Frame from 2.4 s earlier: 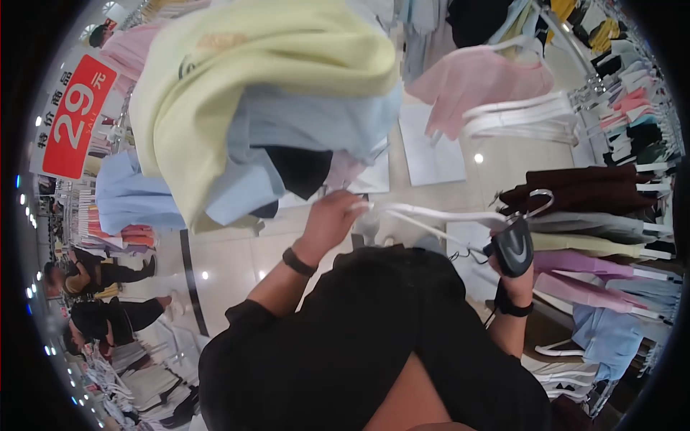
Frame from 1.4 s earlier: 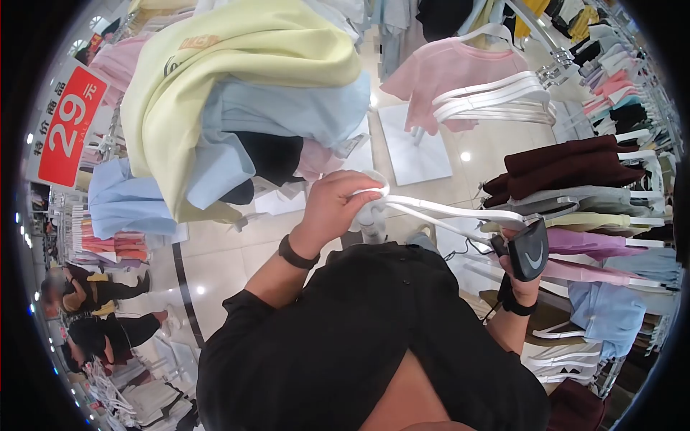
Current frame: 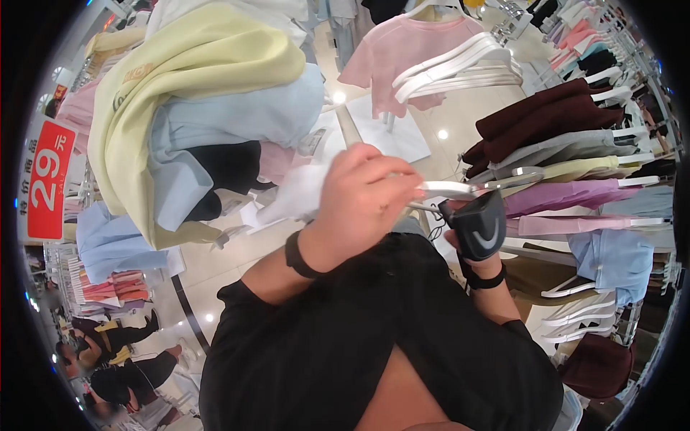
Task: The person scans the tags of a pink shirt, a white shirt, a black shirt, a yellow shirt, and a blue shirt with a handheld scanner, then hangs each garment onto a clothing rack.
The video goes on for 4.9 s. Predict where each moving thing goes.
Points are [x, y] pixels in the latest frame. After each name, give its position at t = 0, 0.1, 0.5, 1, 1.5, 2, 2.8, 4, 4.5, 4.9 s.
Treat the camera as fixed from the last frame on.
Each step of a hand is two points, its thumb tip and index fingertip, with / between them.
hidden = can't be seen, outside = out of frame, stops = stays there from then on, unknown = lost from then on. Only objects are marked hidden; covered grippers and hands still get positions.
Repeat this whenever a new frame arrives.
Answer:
black handheld barcode scanner: [480, 224] [505, 221] [480, 228] [447, 191] [390, 193] [440, 180] [457, 203] [459, 206] [481, 178] [486, 173]
white printed T-shirt: [302, 194] [286, 197] [320, 188] [419, 215] [373, 220] [359, 224] [360, 214] [388, 194] [379, 157] [366, 132]
white plastic hanger: [444, 191] [449, 180] [443, 196] [439, 243] [417, 268] [344, 219] [353, 204] [404, 181] [375, 138] [365, 116]
left hand: [417, 192]/[418, 177] [394, 177]/[395, 160] [417, 204]/[425, 181] [401, 243]/[410, 223] [385, 264]/[394, 243] [306, 226]/[304, 213] [313, 219]/[308, 205] [345, 196]/[341, 186] [334, 169]/[329, 163] [333, 149]/[323, 147]
right hand: [439, 234]/[465, 191] [459, 229]/[486, 186] [437, 245]/[451, 211] [434, 227]/[434, 188] [388, 229]/[383, 199] [432, 208]/[434, 198] [444, 221]/[447, 181] [448, 221]/[453, 186] [471, 199]/[472, 174] [482, 192]/[480, 171]

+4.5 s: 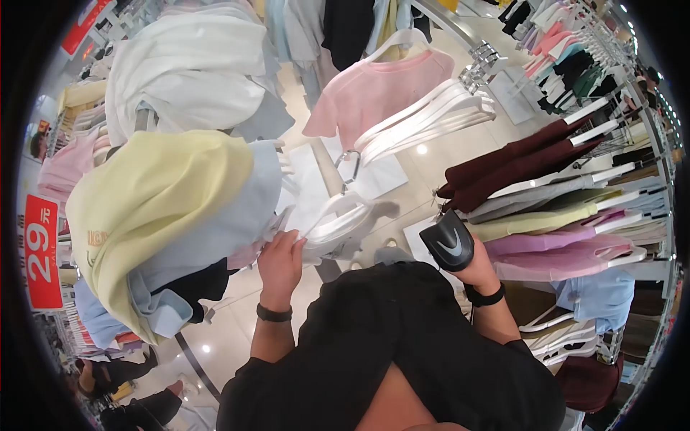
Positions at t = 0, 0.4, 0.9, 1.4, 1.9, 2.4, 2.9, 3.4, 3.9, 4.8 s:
black handheld barcode scanner: [447, 240] [452, 236] [470, 229] [476, 225] [472, 221] [468, 218] [468, 214] [475, 219] [480, 223] [480, 209]
white printed T-shirt: [343, 232] [323, 206] [330, 173] [368, 137] [388, 108] [378, 113] [362, 108] stops
white plastic hanger: [340, 205] [330, 177] [364, 116] [402, 84] [419, 59] [398, 43] stops
black shirt: [347, 30] [347, 30] [347, 30] [347, 30] [347, 30] [347, 30] [347, 30] outside outside [322, 228]
left hand: [302, 242]/[297, 236] [301, 215]/[291, 212] [337, 148]/[329, 144] [368, 103]/[361, 99] [388, 77]/[383, 69] [368, 77]/[359, 71] outside outside unknown
right hand: [437, 263]/[438, 237] [448, 258]/[445, 234] [468, 250]/[464, 227] [472, 245]/[469, 218] unknown

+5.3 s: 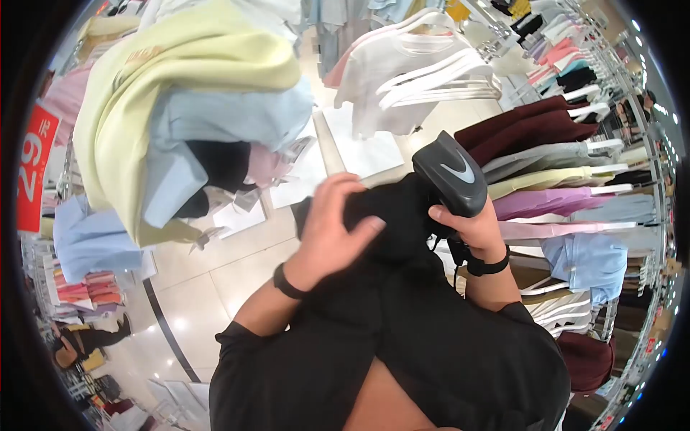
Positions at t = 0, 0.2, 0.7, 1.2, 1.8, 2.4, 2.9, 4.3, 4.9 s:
black handheld barcode scanner: [451, 175] [425, 177] [438, 164] [435, 161] [437, 182] [451, 195] [472, 184] [481, 199] [470, 203]
black shirt: [390, 215] [380, 216] [376, 200] [355, 196] [384, 208] [410, 194] [432, 143] [450, 147] [383, 212]
white plastic hanger: hidden hidden hidden hidden [453, 89] [453, 89] [455, 86] [451, 98] [399, 161]
left hand: [371, 221]/[359, 185] [386, 221]/[374, 192] [344, 173]/[337, 162] [320, 169]/[322, 155] [354, 212]/[355, 203] [373, 175]/[377, 176] [412, 116]/[402, 94] [418, 120]/[413, 112] [343, 195]/[338, 189]
right hand: [428, 212]/[434, 173] [407, 218]/[409, 175] [422, 201]/[423, 176] [423, 198]/[426, 174] [424, 216]/[426, 186] [444, 220]/[445, 191] [467, 207]/[466, 185] [473, 218]/[471, 197] [464, 213]/[461, 188]

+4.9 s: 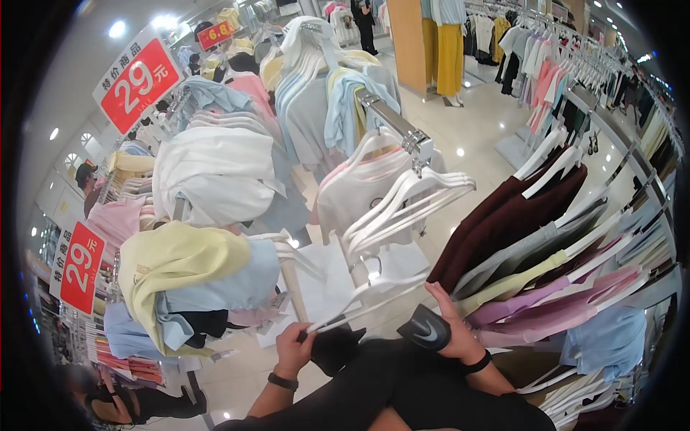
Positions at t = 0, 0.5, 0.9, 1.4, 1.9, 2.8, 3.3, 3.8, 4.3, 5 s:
black handheld barcode scanner: [426, 329] [380, 354] [382, 377] [408, 354] [439, 347] [448, 354] [441, 350] [422, 362] [432, 359] [444, 306]
black shirt: [336, 347] [295, 369] [297, 361] [296, 360] [318, 341] [319, 328] [326, 335] [279, 349] [343, 352] [323, 341]
white plastic hanger: [375, 291] [354, 331] [364, 348] [385, 314] [400, 311] [399, 323] [396, 316] [404, 334] [396, 333] [355, 329]
left hand: [315, 331]/[311, 326] [294, 354]/[291, 348] [293, 355]/[284, 340] [276, 348]/[281, 338] [286, 330]/[286, 321] [301, 315]/[305, 305] [302, 325]/[304, 311] [341, 352]/[340, 336] [331, 352]/[332, 334] [294, 349]/[288, 339]
right hand: [420, 339]/[414, 317] [382, 365]/[375, 344] [374, 389]/[378, 368] [391, 362]/[396, 346] [419, 359]/[424, 341] [426, 365]/[428, 346] [419, 365]/[422, 338] [398, 375]/[399, 360] [408, 376]/[411, 344] [421, 327]/[428, 312]

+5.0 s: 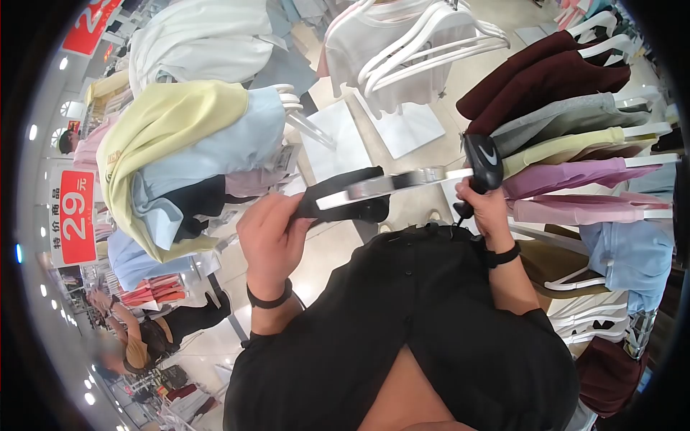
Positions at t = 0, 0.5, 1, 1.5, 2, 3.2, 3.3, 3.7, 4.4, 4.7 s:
black handheld barcode scanner: [483, 164] [406, 159] [425, 160] [431, 160] [451, 159] [529, 236] [537, 263] [540, 302] [533, 342] [532, 348]
black shirt: [347, 196] [353, 213] [367, 222] [358, 215] [363, 208] [457, 241] [463, 251] [470, 295] [481, 358] [478, 365]
white plastic hanger: [377, 189] [393, 202] [361, 203] [345, 200] [355, 193] [435, 245] [446, 259] [448, 290] [456, 356] [465, 365]
left hand: [310, 212]/[301, 198] [324, 223]/[318, 204] [292, 230]/[287, 216] [273, 220]/[271, 210] [281, 212]/[281, 199] [390, 224]/[398, 214] [397, 239]/[407, 229] [408, 278]/[406, 274] [426, 360]/[426, 361] [440, 368]/[441, 368]
right hand: [457, 186]/[464, 170] [401, 213]/[406, 181] [421, 190]/[422, 160] [431, 194]/[433, 169] [443, 195]/[449, 159] [502, 260]/[515, 236] [508, 281]/[525, 260] [513, 318]/[525, 306] [511, 357]/[521, 348] [514, 362]/[528, 352]

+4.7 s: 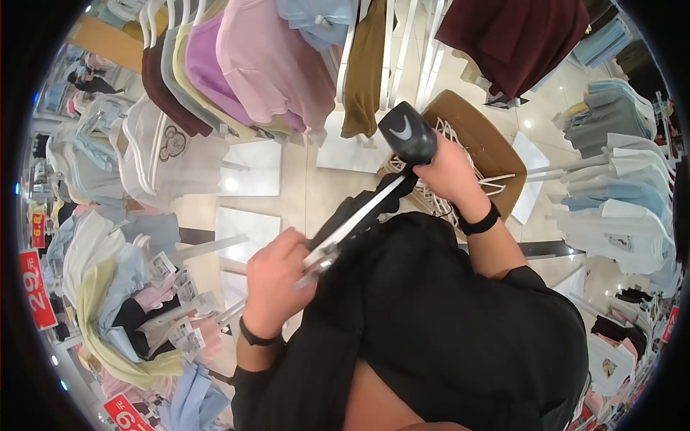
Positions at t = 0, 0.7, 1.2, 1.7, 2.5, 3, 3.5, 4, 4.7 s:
black handheld barcode scanner: [408, 134] [423, 185] [341, 190] [264, 162] [192, 159] [200, 153] [204, 152] [213, 152] [231, 148]
black shirt: [361, 213] [339, 207] [280, 216] [210, 211] [171, 204] [179, 218] [191, 237] [180, 202] [162, 165]
white plastic hanger: [347, 228] [311, 206] [265, 198] [207, 177] [165, 184] [166, 205] [176, 226] [163, 196] [143, 147]
left hand: [314, 258]/[303, 257] [294, 230]/[286, 228] [249, 219]/[243, 215] [184, 228]/[175, 213] [162, 235]/[156, 229] [170, 253]/[165, 253] [183, 260]/[182, 261] [169, 225]/[168, 227] [143, 191]/[139, 187]
right hand: [417, 164]/[416, 140] [421, 192]/[410, 161] [349, 202]/[328, 179] [264, 181]/[253, 159] [197, 175]/[186, 161] [206, 165]/[192, 157] [209, 159]/[200, 155] [218, 160]/[209, 155] [235, 161]/[228, 149]

